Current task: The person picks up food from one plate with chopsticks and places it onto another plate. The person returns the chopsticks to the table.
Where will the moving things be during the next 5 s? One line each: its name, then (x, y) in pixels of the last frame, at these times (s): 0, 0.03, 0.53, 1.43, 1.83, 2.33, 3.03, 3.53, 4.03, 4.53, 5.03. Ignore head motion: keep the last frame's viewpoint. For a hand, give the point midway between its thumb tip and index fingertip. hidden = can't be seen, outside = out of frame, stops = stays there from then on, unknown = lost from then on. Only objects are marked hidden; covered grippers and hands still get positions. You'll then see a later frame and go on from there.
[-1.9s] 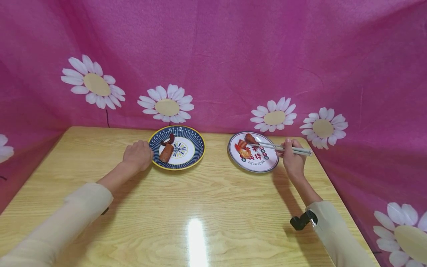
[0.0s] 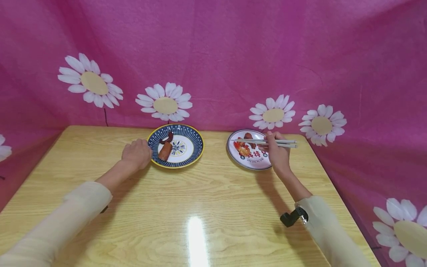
pair of pale chopsticks: (267, 142) (264, 142) (249, 143) (232, 143) (223, 144) (217, 145) (209, 149) (205, 151) (201, 150) (196, 149) (190, 150)
right hand: (268, 136) (266, 136) (252, 137) (234, 136) (227, 136) (222, 138) (216, 142) (211, 143) (208, 143) (204, 143) (198, 142)

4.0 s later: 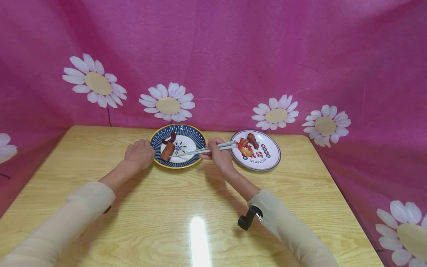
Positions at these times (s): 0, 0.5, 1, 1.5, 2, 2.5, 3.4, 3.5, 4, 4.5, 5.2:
pair of pale chopsticks: (204, 151) (198, 149) (193, 150) (191, 149) (200, 145) (209, 144) (230, 141) (235, 141) (251, 140) (265, 139) (278, 144)
thick brown meat piece: (167, 151) (167, 151) (167, 151) (166, 148) (171, 148) (177, 147) (196, 140) (201, 140) (217, 137) (230, 135) (242, 138)
right hand: (211, 143) (206, 143) (200, 142) (199, 142) (209, 139) (216, 138) (237, 135) (242, 135) (258, 133) (271, 133) (282, 137)

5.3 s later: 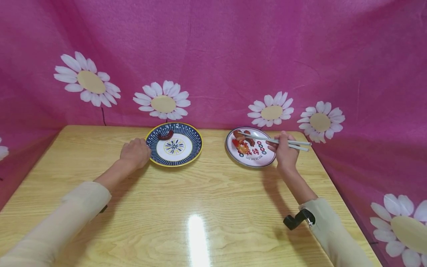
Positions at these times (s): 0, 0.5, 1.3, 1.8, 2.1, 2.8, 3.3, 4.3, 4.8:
pair of pale chopsticks: (275, 141) (280, 142) (290, 143) (292, 144) (293, 145) (294, 147) (292, 149) (294, 150) (296, 151)
thick brown meat piece: (239, 136) (244, 137) (253, 138) (256, 139) (258, 140) (259, 141) (259, 143) stops
right hand: (279, 134) (283, 135) (292, 137) (294, 138) (296, 138) (296, 139) (294, 142) (296, 142) (297, 143)

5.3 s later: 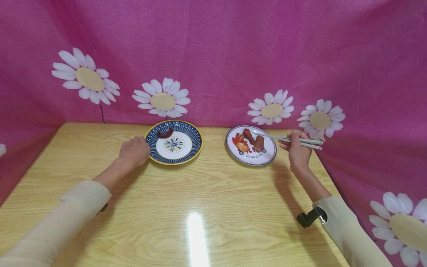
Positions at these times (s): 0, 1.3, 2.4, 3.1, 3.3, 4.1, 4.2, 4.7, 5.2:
pair of pale chopsticks: (289, 139) (234, 130) (206, 127) (198, 124) (194, 124) (192, 125) (191, 124) (188, 124) (185, 124)
right hand: (290, 132) (235, 124) (208, 121) (199, 120) (195, 121) (192, 122) (192, 122) (189, 122) (186, 120)

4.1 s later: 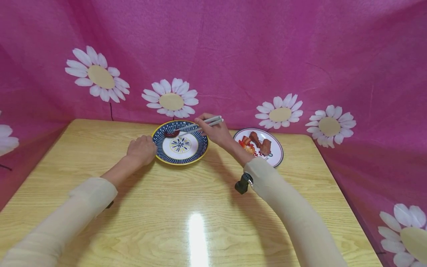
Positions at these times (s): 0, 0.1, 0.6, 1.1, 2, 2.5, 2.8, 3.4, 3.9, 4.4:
pair of pale chopsticks: (199, 125) (198, 125) (196, 124) (192, 125) (202, 124) (207, 125) (212, 127) (221, 130) (230, 132) (243, 132)
curved dark red food piece: (173, 135) (173, 135) (173, 135) (176, 134) (183, 134) (184, 135) (186, 134) (194, 135) (202, 135) (213, 135)
right hand: (199, 123) (199, 122) (197, 122) (194, 121) (204, 119) (208, 121) (212, 121) (223, 123) (231, 125) (242, 126)

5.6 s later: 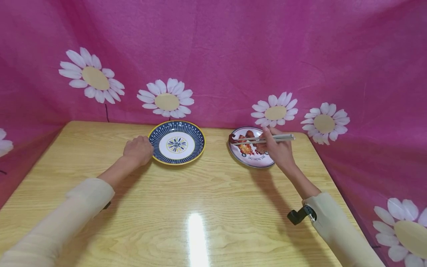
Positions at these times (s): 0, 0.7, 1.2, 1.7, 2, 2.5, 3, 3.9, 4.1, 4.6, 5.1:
pair of pale chopsticks: (263, 139) (269, 144) (275, 146) (280, 149) (281, 150) (285, 151) (286, 152) (288, 151) (283, 151) (270, 153) (260, 161)
curved dark red food piece: (232, 140) (239, 143) (245, 146) (249, 148) (250, 148) (254, 151) stops
right hand: (263, 134) (269, 137) (276, 139) (279, 142) (280, 142) (284, 143) (285, 145) (285, 143) (280, 142) (267, 148) (256, 158)

